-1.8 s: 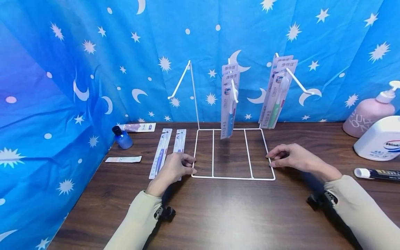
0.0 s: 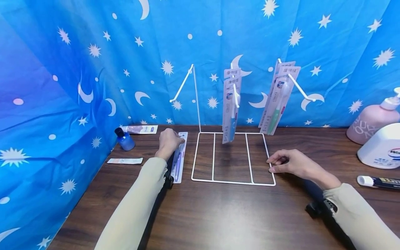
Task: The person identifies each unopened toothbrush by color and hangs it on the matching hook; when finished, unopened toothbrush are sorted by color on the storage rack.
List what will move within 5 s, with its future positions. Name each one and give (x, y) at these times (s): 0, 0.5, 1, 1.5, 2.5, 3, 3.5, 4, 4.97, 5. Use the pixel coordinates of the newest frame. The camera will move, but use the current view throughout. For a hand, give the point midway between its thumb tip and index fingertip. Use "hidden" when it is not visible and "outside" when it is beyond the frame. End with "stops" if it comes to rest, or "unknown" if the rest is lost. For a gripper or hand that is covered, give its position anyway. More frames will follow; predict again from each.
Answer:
packaged purple toothbrush: (179, 158) (181, 153) (189, 148) (194, 145) (177, 136) (178, 134) (182, 125) (188, 112) (188, 104) (188, 104)
left hand: (184, 141) (190, 136) (195, 129) (195, 132) (172, 119) (174, 116) (179, 109) (185, 98) (185, 101) (184, 102)

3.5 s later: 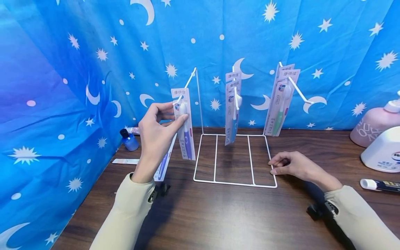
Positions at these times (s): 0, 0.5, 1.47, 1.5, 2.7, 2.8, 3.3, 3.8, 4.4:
packaged purple toothbrush: (184, 126) (190, 114) (191, 106) (191, 106) (194, 105) stops
packaged purple toothbrush: (166, 158) (166, 158) (166, 158) (166, 158) (166, 158) (166, 158) (168, 155) (168, 151) (167, 147)
left hand: (182, 110) (188, 100) (187, 103) (186, 104) (171, 140) (172, 141) (174, 143) (173, 136) (169, 126)

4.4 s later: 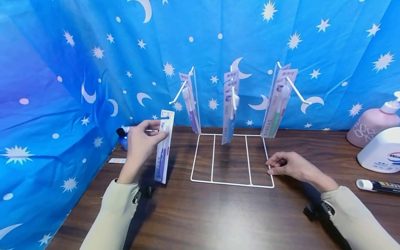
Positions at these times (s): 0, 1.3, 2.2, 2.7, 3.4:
packaged purple toothbrush: (164, 147) (172, 132) (180, 128) (183, 121) (189, 112)
left hand: (166, 126) (165, 116) (176, 115) (180, 110) (184, 103)

